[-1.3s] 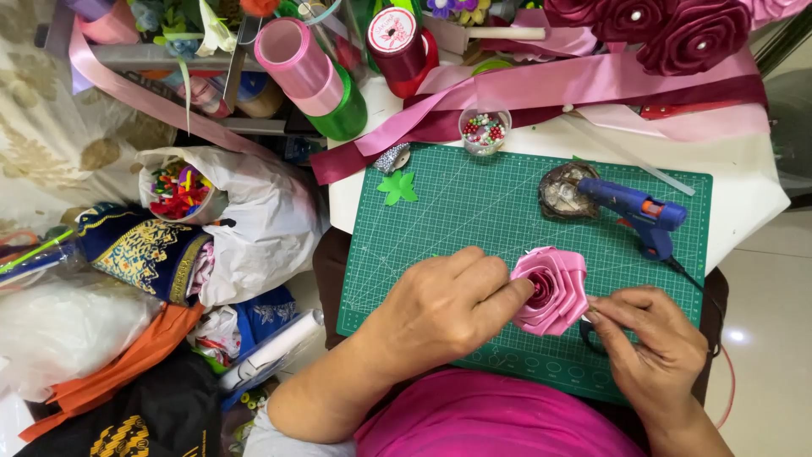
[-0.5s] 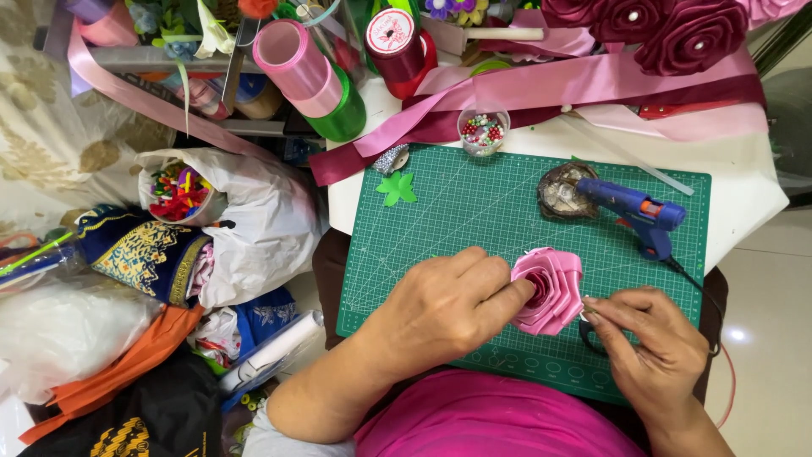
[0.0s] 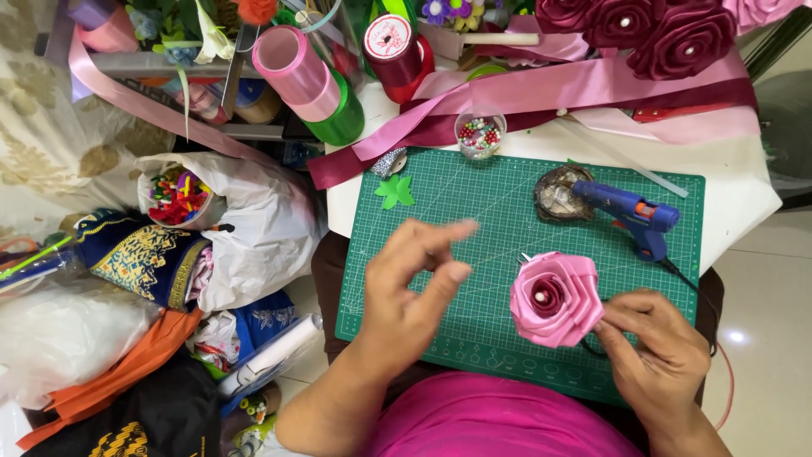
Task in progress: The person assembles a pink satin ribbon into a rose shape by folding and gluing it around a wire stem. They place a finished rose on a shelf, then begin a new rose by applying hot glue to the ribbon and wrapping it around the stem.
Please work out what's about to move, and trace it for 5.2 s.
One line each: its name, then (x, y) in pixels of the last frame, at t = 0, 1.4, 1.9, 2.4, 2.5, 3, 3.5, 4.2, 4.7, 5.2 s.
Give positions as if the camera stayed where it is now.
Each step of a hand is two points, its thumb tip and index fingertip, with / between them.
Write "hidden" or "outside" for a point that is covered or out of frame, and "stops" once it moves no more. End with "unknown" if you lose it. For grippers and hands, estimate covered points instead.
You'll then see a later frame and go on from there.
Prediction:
pink ribbon rose with pearl center: (554, 298) (557, 315) (556, 315) (560, 321) (560, 321) (557, 321) (556, 318) (560, 321) (521, 347) (537, 354)
left hand: (464, 266)/(472, 226) (544, 313)/(566, 286) (544, 310)/(565, 286) (547, 316)/(570, 288) (546, 315)/(568, 290) (548, 315)/(569, 293) (549, 315)/(572, 257) (516, 318)/(557, 249) (526, 358)/(514, 359) (497, 332)/(520, 330)
right hand: (592, 319)/(599, 307) (583, 334)/(592, 316) (584, 334)/(592, 314) (589, 331)/(597, 313) (589, 332)/(596, 316) (589, 329)/(597, 311) (588, 326)/(595, 310) (589, 335)/(593, 320) (530, 363)/(538, 321) (577, 390)/(592, 366)

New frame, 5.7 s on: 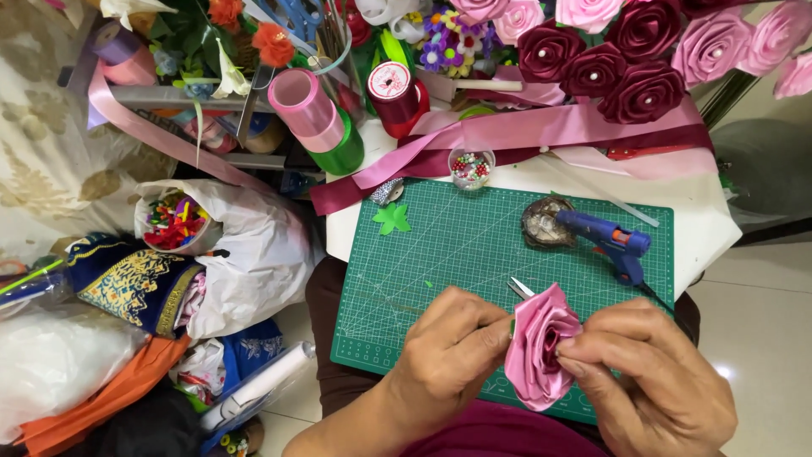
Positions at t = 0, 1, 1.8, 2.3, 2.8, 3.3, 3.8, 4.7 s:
pink ribbon rose with pearl center: (542, 348) (532, 337) (422, 320) (381, 306) (350, 294) (378, 41) (476, 21) (504, 15)
left hand: (512, 334)/(525, 326) (503, 326)/(523, 314) (415, 328)/(425, 288) (427, 321)/(467, 302) (398, 228)/(408, 226) (350, 92)/(383, 109) (471, 21)/outside (494, 20)/(475, 3)
right hand: (561, 350)/(567, 340) (543, 345)/(551, 339) (497, 337)/(500, 310) (442, 291)/(452, 282) (467, 251)/(469, 244) (472, 327)/(464, 316) (482, 332)/(471, 317) (484, 339)/(477, 323)

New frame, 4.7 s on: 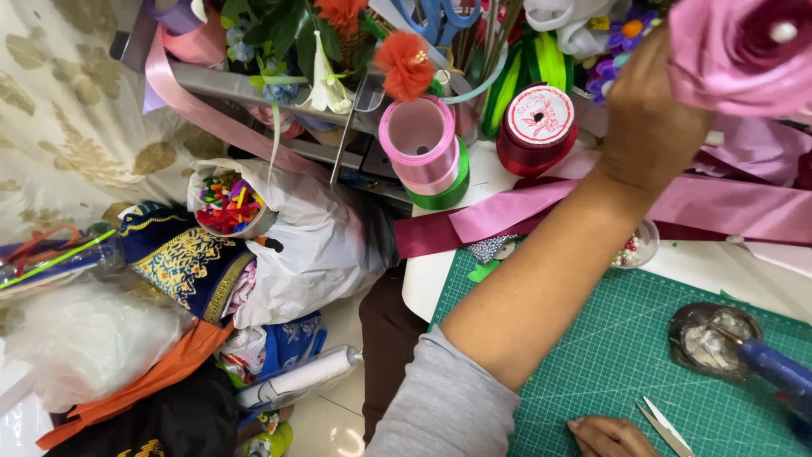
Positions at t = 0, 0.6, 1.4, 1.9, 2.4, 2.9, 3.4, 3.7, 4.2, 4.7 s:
pink ribbon rose with pearl center: (749, 48) (725, 52) (740, 51) (701, 11) (672, 11) (682, 9) (705, 8) (641, 14) outside (708, 11)
left hand: (724, 51)/(702, 21) (698, 50)/(679, 11) (712, 59)/(693, 32) (701, 26)/(682, 5) (689, 20)/outside (619, 60)/(616, 22) outside (627, 8)/outside (691, 15)/outside (618, 391)/(584, 333)

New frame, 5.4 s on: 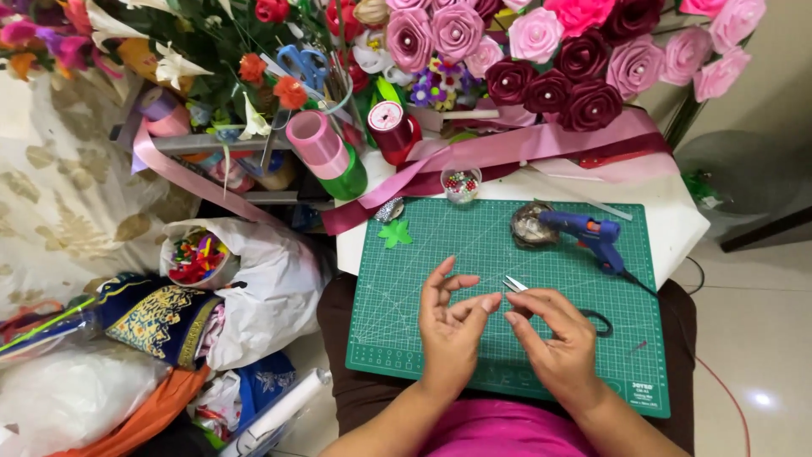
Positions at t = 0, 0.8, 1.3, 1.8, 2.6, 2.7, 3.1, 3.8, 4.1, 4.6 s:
cut strip of pink satin ribbon: hidden hidden hidden hidden (636, 124) (637, 124) (597, 163) (580, 351) (531, 287) (594, 322)
left hand: (488, 301)/(454, 262) (514, 354)/(501, 302) (502, 337)/(512, 334) (429, 318)/(462, 340) (449, 292)/(481, 312) (450, 293)/(480, 312) (463, 300)/(488, 320) (552, 339)/(563, 321) (411, 250)/(421, 241) (421, 278)/(418, 283)
right hand: (510, 314)/(509, 296) (525, 303)/(527, 305) (606, 301)/(597, 310) (595, 167)/(589, 149) (570, 157)/(574, 145) (570, 159)/(571, 149) (646, 163)/(658, 152) (583, 337)/(580, 326) (622, 353)/(619, 334) (774, 353)/(783, 365)

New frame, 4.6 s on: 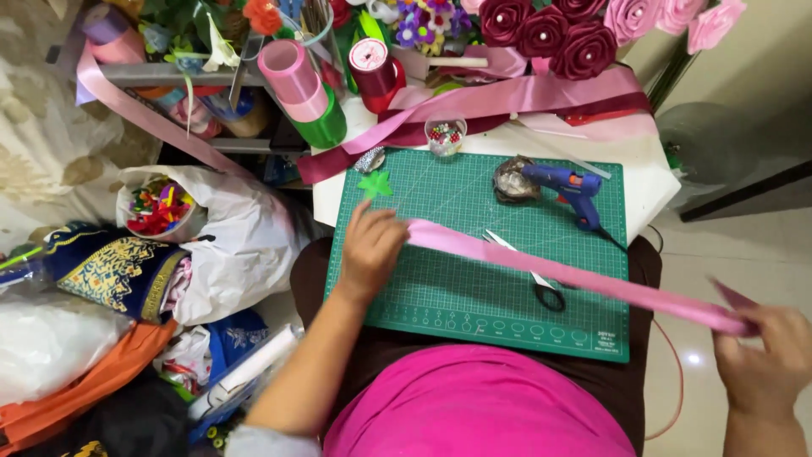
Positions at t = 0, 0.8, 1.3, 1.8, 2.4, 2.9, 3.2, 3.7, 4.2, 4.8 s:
cut strip of pink satin ribbon: (571, 275) (534, 306) (491, 281) (520, 290) (538, 284) (529, 290) (530, 289) (535, 290) (544, 284) (536, 282)
blue hot glue gun: (570, 185) (570, 185) (570, 185) (575, 183) (529, 211) (464, 219) (462, 216) (475, 217) (576, 171) (575, 180)
black-handled scissors: (534, 277) (534, 277) (524, 257) (523, 232) stops
left hand: (405, 228)/(401, 234) (371, 248)/(369, 231) (374, 234)/(371, 213) (462, 291)/(449, 255) (487, 292)/(469, 249) (487, 296)/(470, 257) stops
right hand: (729, 306)/(735, 317) (687, 340)/(695, 331) (542, 272)/(546, 257) (569, 208)/(588, 180) (524, 232)/(531, 211) (461, 234)/(473, 223) (460, 232)/(472, 220) (475, 232)/(491, 222) (573, 188)/(579, 175) (581, 197)/(608, 175)

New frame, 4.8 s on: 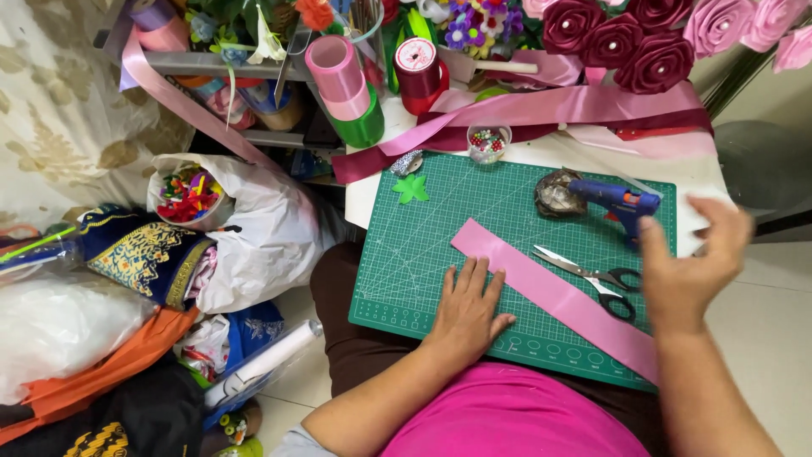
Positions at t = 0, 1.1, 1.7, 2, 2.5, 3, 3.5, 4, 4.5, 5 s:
cut strip of pink satin ribbon: (571, 306) (593, 314) (593, 315) (594, 316) (594, 316) (596, 321) (564, 302) (587, 319) stops
long translucent glue stick: (617, 171) (617, 171) (617, 171) (617, 171) (617, 171) (617, 171) (617, 171) (620, 177) (742, 185) (746, 201)
left hand: (514, 317)/(500, 269) (514, 311)/(494, 267) (512, 315)/(488, 268) (512, 314)/(488, 269) (488, 289)/(465, 248) (499, 293)/(469, 246) (501, 301)/(470, 242) (499, 309)/(469, 242) (507, 308)/(469, 241) (504, 302)/(480, 246)
right hand: (630, 223)/(664, 202) (494, 257)/(489, 247) (488, 257)/(485, 250) (488, 257)/(484, 252) (486, 258)/(485, 255) (487, 271)/(488, 253) (621, 255)/(623, 244) (653, 198)/(659, 196) (808, 181)/(801, 182) (709, 187)/(704, 183)

